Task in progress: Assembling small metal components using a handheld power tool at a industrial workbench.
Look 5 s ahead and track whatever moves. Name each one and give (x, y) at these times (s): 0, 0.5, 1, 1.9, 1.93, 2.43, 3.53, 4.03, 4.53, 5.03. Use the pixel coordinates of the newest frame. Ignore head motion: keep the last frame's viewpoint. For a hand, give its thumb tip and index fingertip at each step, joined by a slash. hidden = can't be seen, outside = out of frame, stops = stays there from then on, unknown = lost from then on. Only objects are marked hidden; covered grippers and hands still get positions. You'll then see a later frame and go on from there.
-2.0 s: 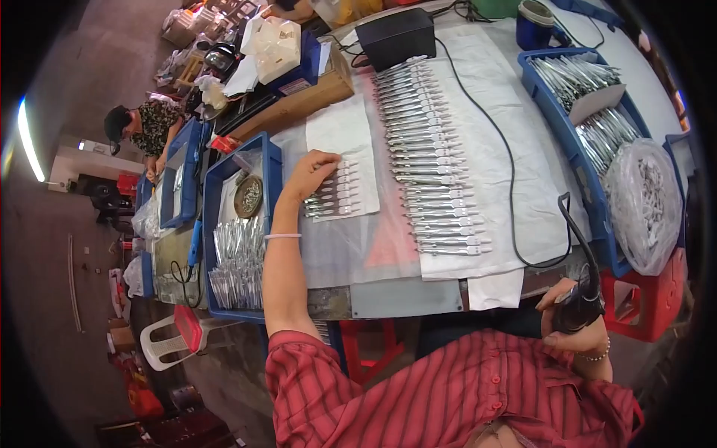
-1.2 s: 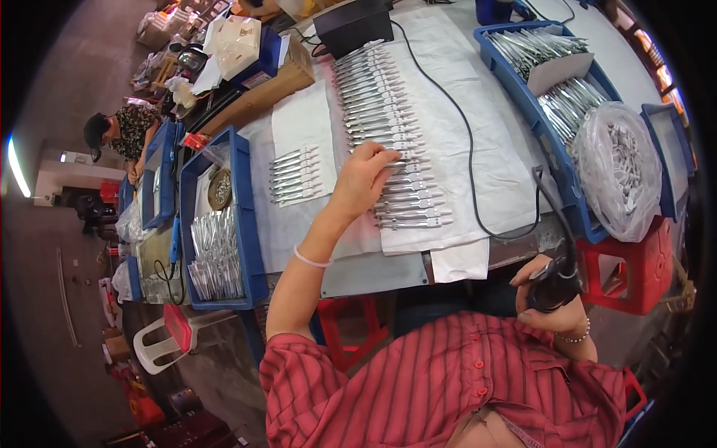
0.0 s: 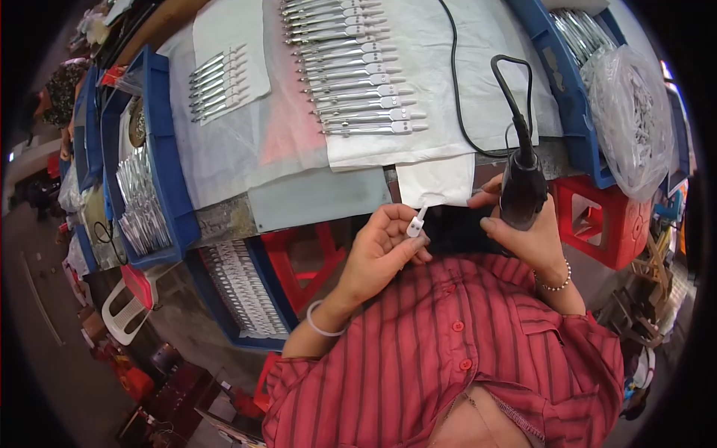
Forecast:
black and blue corded electric screwdriver: (522, 193) (513, 166) (517, 176) (519, 204) (516, 202) (510, 196) (499, 215) (501, 212) (509, 258) (483, 261)
silver drawing compass: (414, 230) (436, 232) (445, 232) (443, 234) (445, 234) (455, 225) (451, 220) (458, 211) stops
left hand: (417, 237)/(415, 214) (429, 221)/(454, 223) (429, 210)/(463, 224) (427, 213)/(460, 228) (427, 213)/(460, 228) (440, 201)/(466, 217) (432, 199)/(458, 217) (443, 206)/(465, 215) (453, 214)/(468, 219) (453, 214)/(471, 215)
right hand: (487, 224)/(491, 186) (482, 197)/(486, 167) (483, 204)/(489, 168) (481, 230)/(484, 188) (480, 229)/(483, 188) (476, 220)/(481, 183) (464, 244)/(468, 205) (461, 239)/(466, 198) (504, 327)/(546, 255) (474, 307)/(493, 275)

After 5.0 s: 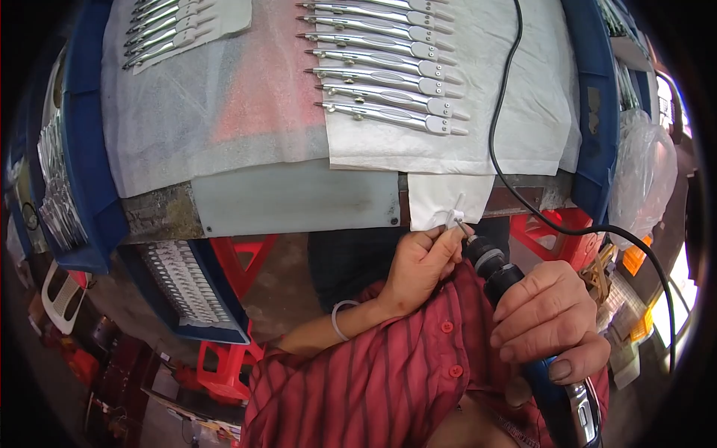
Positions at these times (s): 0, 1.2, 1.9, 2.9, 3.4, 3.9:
right hand: (522, 384)/(556, 366) (496, 390)/(548, 349) (506, 395)/(563, 358) (510, 389)/(560, 353) (525, 373)/(545, 357) (508, 389)/(560, 352)

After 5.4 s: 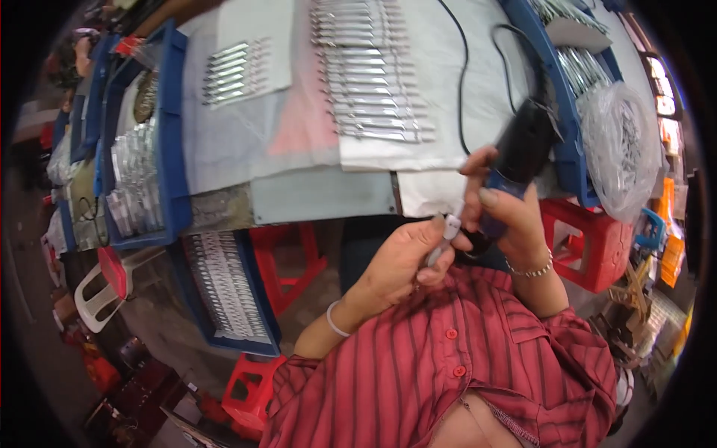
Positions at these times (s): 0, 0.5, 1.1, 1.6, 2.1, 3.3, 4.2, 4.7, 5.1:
black and blue corded electric screwdriver: (515, 162) (583, 207) (557, 188) (568, 213) (567, 235) (510, 225) (530, 224) (493, 251) (483, 250)
silver drawing compass: (445, 239) (243, 50) (252, 46) (248, 43) (244, 40) (244, 40) hidden hidden hidden
silver drawing compass: (361, 45) (361, 45) (361, 45) (361, 45) (373, 49) (436, 241) (443, 219) stops
left hand: (435, 217)/(464, 245) (246, 56)/(249, 41) (249, 44)/(256, 38) (281, 29)/(292, 19) (374, 54)/(381, 42) (431, 224)/(457, 235) (436, 219)/(457, 232) (451, 229)/(463, 230) (450, 228)/(463, 229)
right hand: (483, 193)/(467, 166) (541, 245)/(534, 196) (519, 219)/(517, 179) (528, 243)/(529, 198) (528, 274)/(530, 228) (472, 253)/(478, 211) (480, 253)/(488, 195) (484, 317)/(504, 250) (469, 311)/(490, 257)

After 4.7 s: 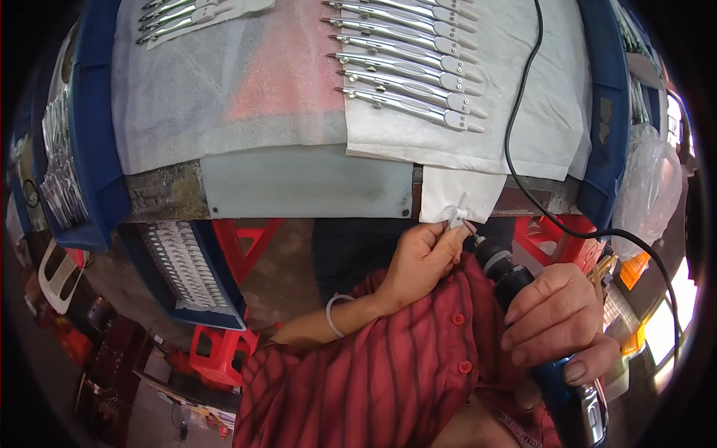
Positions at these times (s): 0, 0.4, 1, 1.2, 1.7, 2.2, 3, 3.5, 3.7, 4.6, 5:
black and blue corded electric screwdriver: (547, 342) (537, 338) (528, 332) (526, 332) (531, 345) (536, 343) (538, 337) (538, 345) (534, 342) (537, 348) (536, 338)
left hand: (461, 231)/(473, 232) (461, 230)/(473, 232) (461, 234)/(471, 236) (461, 236)/(471, 240) (461, 229)/(461, 247) (463, 231)/(469, 240) (462, 232)/(471, 235) stops
right hand: (513, 399)/(570, 372) (501, 395)/(553, 373) (495, 391)/(544, 355) (493, 390)/(542, 353) (520, 375)/(538, 365) (529, 379)/(553, 365) (518, 372)/(543, 352) (529, 379)/(548, 368) (524, 378)/(542, 365) (527, 379)/(544, 370) (525, 373)/(544, 359)

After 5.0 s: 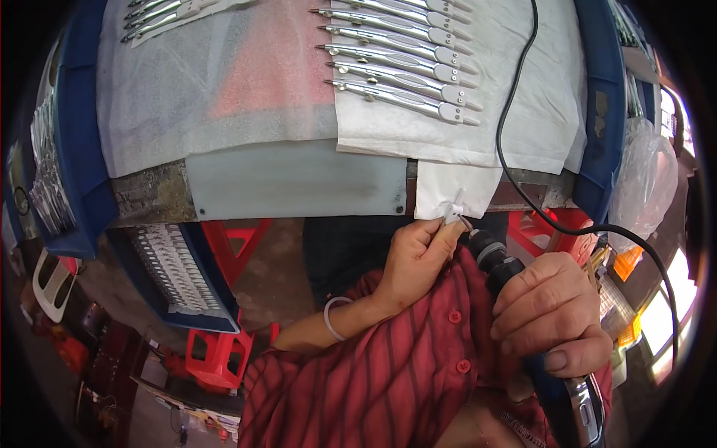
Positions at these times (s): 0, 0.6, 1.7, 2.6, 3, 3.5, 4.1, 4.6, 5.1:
black and blue corded electric screwdriver: (540, 338) (604, 326) (601, 257) (584, 260) (565, 293) (552, 288) (555, 283) (530, 253) (513, 254)
silver drawing compass: (451, 215) (446, 248) outside outside outside outside outside outside hidden
silver drawing compass: hidden hidden outside outside outside outside (416, 224) (428, 225) (438, 220)
left hand: (459, 226)/(468, 229) (448, 222)/(472, 247) outside outside outside outside (434, 254)/(438, 231) (436, 210)/(465, 231) (435, 205)/(459, 231)
right hand: (529, 374)/(549, 359) (557, 349)/(597, 266) (563, 297)/(560, 232) (547, 301)/(551, 242) (518, 323)/(543, 282) (506, 326)/(529, 282) (504, 309)/(517, 255) (481, 274)/(496, 230) (468, 275)/(480, 236)

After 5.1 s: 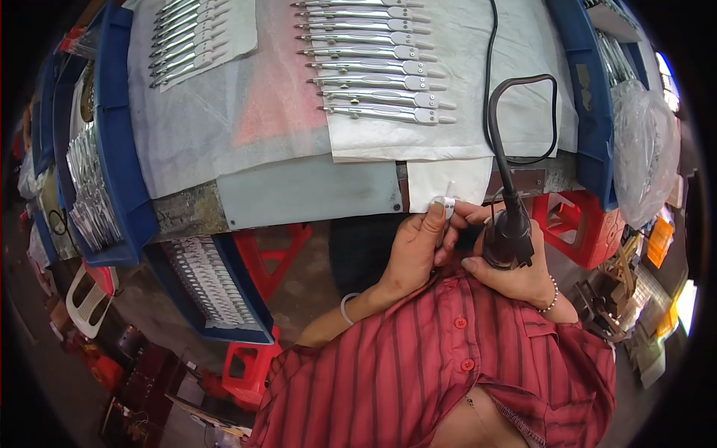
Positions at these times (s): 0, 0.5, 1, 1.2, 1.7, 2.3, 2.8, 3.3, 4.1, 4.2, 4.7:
black and blue corded electric screwdriver: (509, 237) (544, 322) (520, 309) (511, 313) (501, 302) (523, 318) (520, 311) (517, 303) (513, 305) (510, 305) (520, 317)
silver drawing compass: (445, 220) (454, 214) (458, 216) (458, 215) (460, 216) (458, 213) stops
left hand: (434, 203)/(461, 225) (455, 222)/(471, 223) stops
right hand: (467, 262)/(474, 224) (518, 378)/(575, 325) (490, 377)/(538, 335) (507, 353)/(524, 336) (500, 340)/(514, 322) (494, 377)/(537, 329) (504, 348)/(525, 329) (503, 335)/(518, 318) (503, 343)/(517, 328) (499, 340)/(512, 325) (489, 372)/(530, 332)

